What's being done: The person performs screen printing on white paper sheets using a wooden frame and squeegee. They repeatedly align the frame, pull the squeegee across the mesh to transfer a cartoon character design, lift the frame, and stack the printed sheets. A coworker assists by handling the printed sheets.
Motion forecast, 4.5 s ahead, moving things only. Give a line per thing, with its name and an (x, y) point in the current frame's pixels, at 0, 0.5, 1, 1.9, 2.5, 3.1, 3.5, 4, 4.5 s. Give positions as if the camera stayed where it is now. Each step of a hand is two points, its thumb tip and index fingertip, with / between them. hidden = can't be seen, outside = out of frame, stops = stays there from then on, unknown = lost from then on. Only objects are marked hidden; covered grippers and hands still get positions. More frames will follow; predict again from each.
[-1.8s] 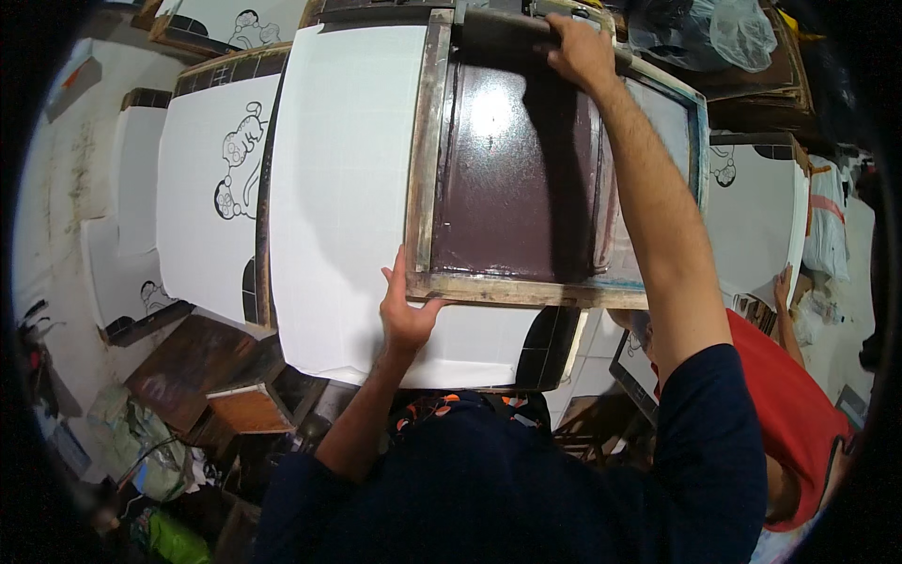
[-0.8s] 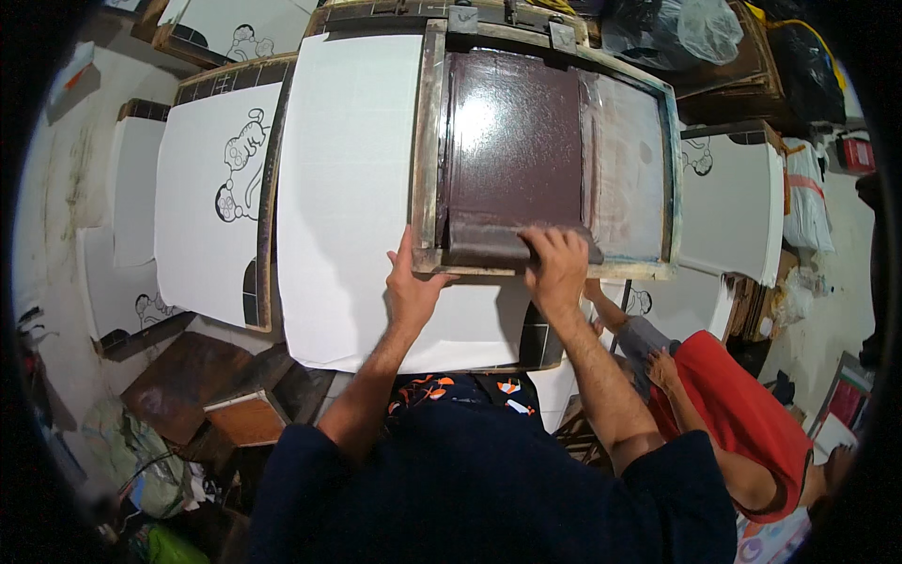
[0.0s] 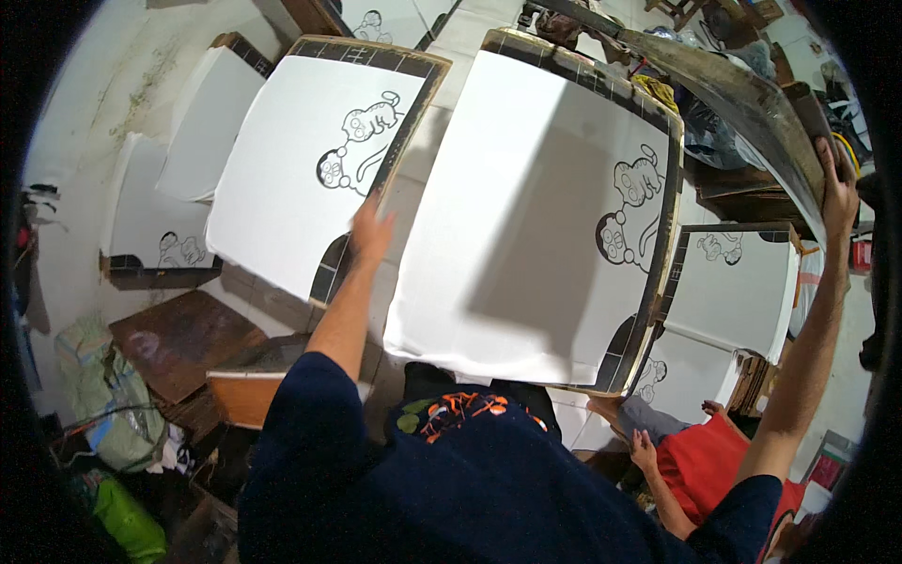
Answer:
wooden screen printing frame: (733, 120) (746, 105) (754, 111) (775, 139) (799, 174) (752, 239) (636, 235) (594, 220) (555, 200)
wooden squeegee: (815, 124) (836, 97) (833, 91) hidden hidden (737, 165) (594, 300) stops
board with white cartoon-printed sheet: (321, 166) (322, 171) (323, 189) (516, 241) (518, 237) (500, 333) stops
left hand: (399, 214)/(376, 191) (341, 287)/(349, 246) (414, 275)/(415, 226) (393, 293)/(361, 277) (400, 285)/(362, 273) (621, 253)/(593, 156) (517, 290)/(505, 243) (483, 286)/(478, 234) (465, 286)/(447, 235)
right hand: (820, 147)/(828, 135) (833, 103)/(827, 82) (825, 97)/(824, 94) (820, 80)/(824, 101) unknown

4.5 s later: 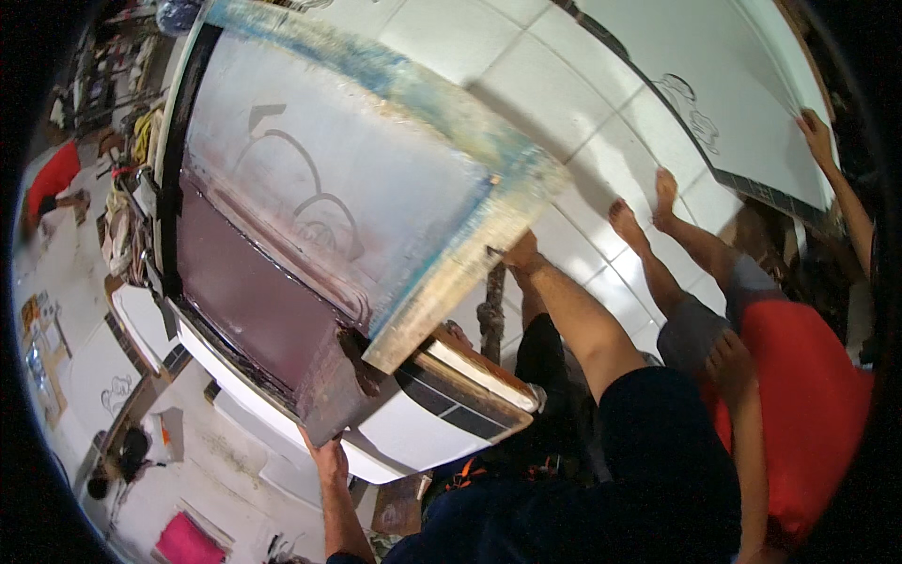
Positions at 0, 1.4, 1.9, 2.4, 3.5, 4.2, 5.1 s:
wooden screen printing frame: (310, 226) (307, 205) (301, 214) (304, 207) (331, 226) (348, 212) (259, 275)
wooden squeegee: (338, 384) (338, 384) (338, 384) (338, 384) (338, 384) (338, 384) (305, 334)
small spray bottle with purple cap: hidden (414, 362) (352, 370) (353, 480) hidden hidden hidden
left hand: (336, 427)/(302, 408) (358, 394)/(313, 375) (356, 397)/(312, 374) (359, 392)/(313, 373) (344, 422)/(310, 402) (358, 418)/(320, 400) (361, 382)/(309, 382)
right hand: (495, 238)/(492, 230) (369, 373)/(398, 340) (305, 380)/(331, 340) (334, 488)/(340, 458) (485, 252)/(467, 237) (498, 226)/(491, 213) (319, 333)/(294, 324)

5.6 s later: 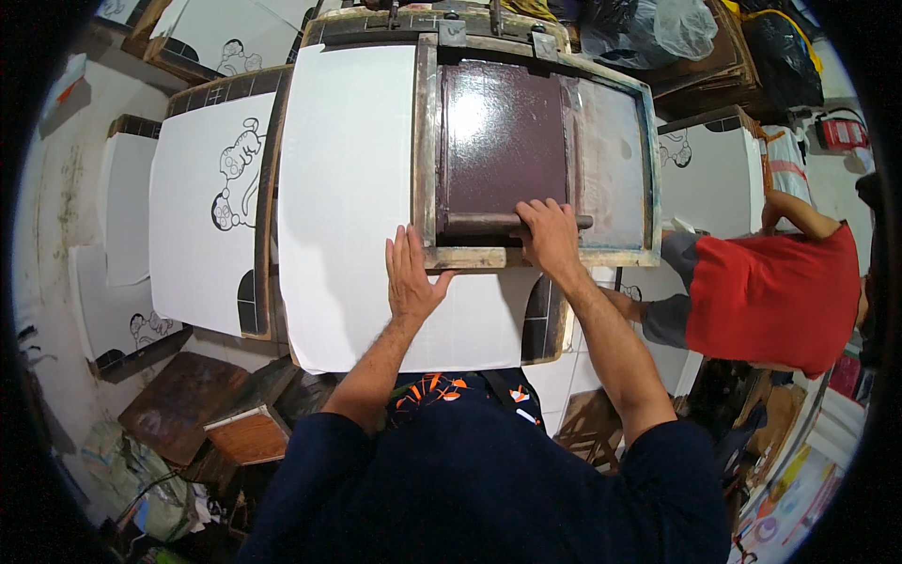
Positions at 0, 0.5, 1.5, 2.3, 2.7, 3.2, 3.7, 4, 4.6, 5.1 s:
wooden screen printing frame: (538, 152) (534, 156) (535, 158) (535, 155) (539, 155) (538, 159) (535, 154) (533, 153) (611, 108) (720, 40)
wooden squeegee: (514, 223) (506, 63) (507, 124) (507, 246) (510, 242) (514, 225) (502, 47) (513, 161) (600, 75) hidden
left hand: (450, 270)/(410, 227) (449, 280)/(409, 237) (449, 279)/(409, 235) (448, 275)/(410, 230) (448, 265)/(405, 221) (449, 271)/(403, 222) (443, 280)/(401, 231) (443, 277)/(402, 229) (502, 155)/(361, 43) (273, 324)/(278, 324)
right hand: (520, 234)/(521, 215) (517, 73)/(511, 59) (518, 136)/(510, 114) (517, 262)/(512, 236) (521, 249)/(518, 229) (521, 235)/(519, 212) (515, 58)/(511, 34) (536, 180)/(526, 155) (600, 100)/(660, 71) unknown

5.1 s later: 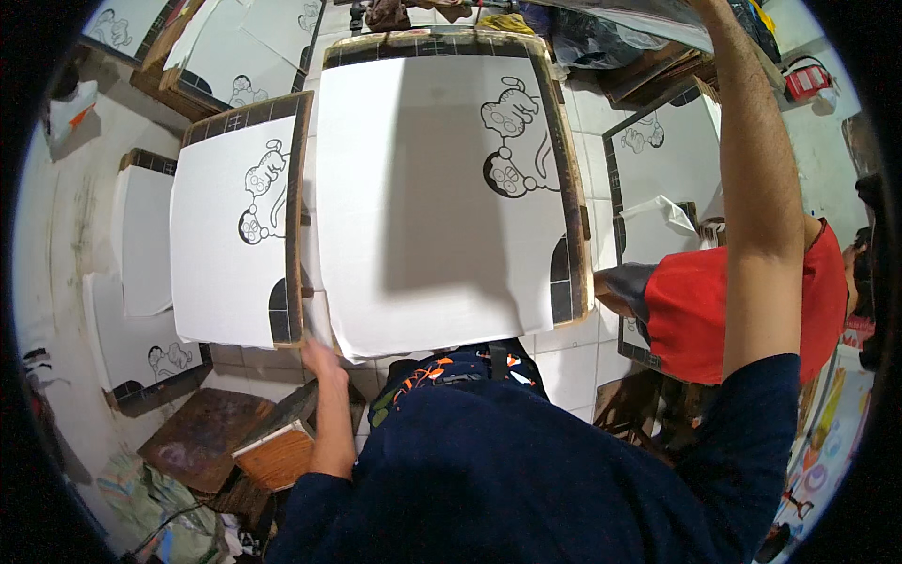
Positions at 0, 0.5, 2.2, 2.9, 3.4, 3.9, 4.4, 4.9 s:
wooden screen printing frame: (655, 20) outside outside outside outside outside (649, 4) (653, 4)
wooden squeegee: hidden hidden (721, 13) outside outside hidden hidden hidden
left hand: (309, 328)/(311, 332) (345, 358)/(388, 335) (320, 308)/(312, 309) (306, 305)/(288, 294) (303, 317)/(285, 305) (308, 316)/(290, 305) (306, 320)/(286, 307) (304, 319)/(282, 306)

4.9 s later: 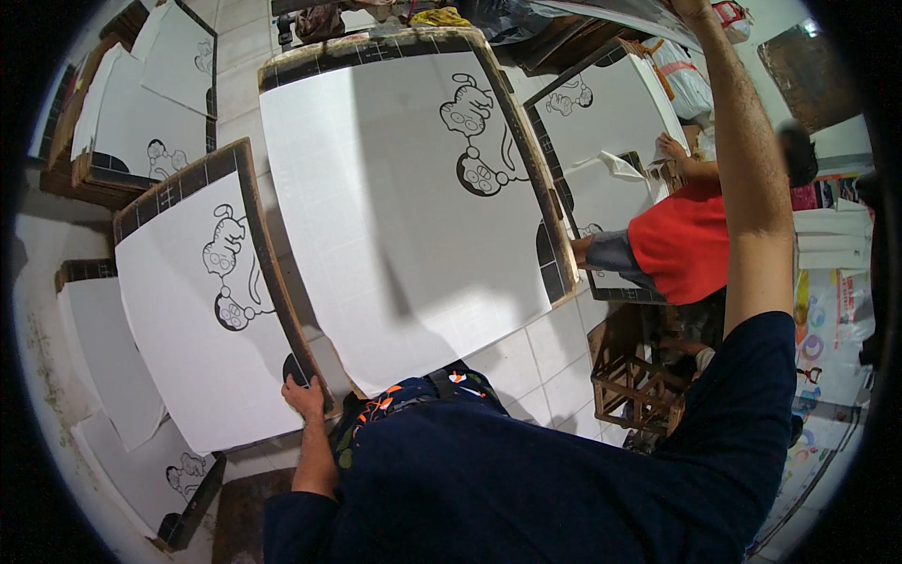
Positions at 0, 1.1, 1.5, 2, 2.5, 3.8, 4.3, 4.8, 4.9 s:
wooden screen printing frame: (634, 14) (610, 3) outside (580, 1) outside outside (601, 41) (511, 134) (505, 134)
board with white cartoon-printed sheet: (211, 303) (210, 306) (210, 315) (213, 322) (370, 264) (406, 212) (412, 199) stops
left hand: (315, 379)/(287, 375) (329, 386)/(282, 368) (333, 387)/(291, 360) (320, 366)/(304, 318) (510, 308)/(493, 273) (335, 307)/(298, 322) (432, 192)/(394, 173) (432, 234)/(437, 245) (454, 254)/(407, 260)
right hand: outside outside outside outside outside outside (583, 10)/(600, 3) (495, 206)/(502, 187) (503, 200)/(496, 183)

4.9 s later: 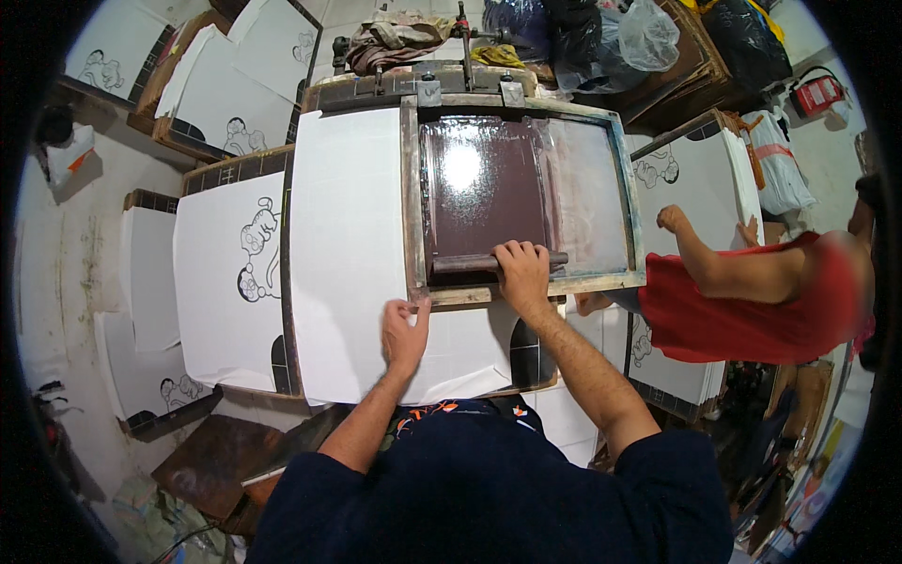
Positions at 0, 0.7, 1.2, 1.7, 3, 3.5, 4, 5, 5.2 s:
wooden screen printing frame: (521, 197) (515, 204) (515, 200) (512, 199) (510, 196) (511, 200) (538, 198) (550, 9) outside
wooden squeegee: (496, 262) (489, 122) (490, 162) (484, 162) (493, 230) (484, 161) (508, 274) outside outside
left hand: (437, 309)/(399, 299) (441, 322)/(403, 281) (444, 323)/(403, 281) (443, 320)/(403, 279) (441, 313)/(398, 273) (439, 318)/(398, 279) (444, 293)/(379, 238) (310, 371)/(300, 337) (308, 347)/(302, 309)
right hand: (502, 269)/(496, 250) (493, 129)/(486, 114) (496, 176)/(490, 152) (491, 175)/(484, 151) (497, 234)/(492, 211) (498, 167)/(488, 151) (494, 277)/(522, 250) outside outside

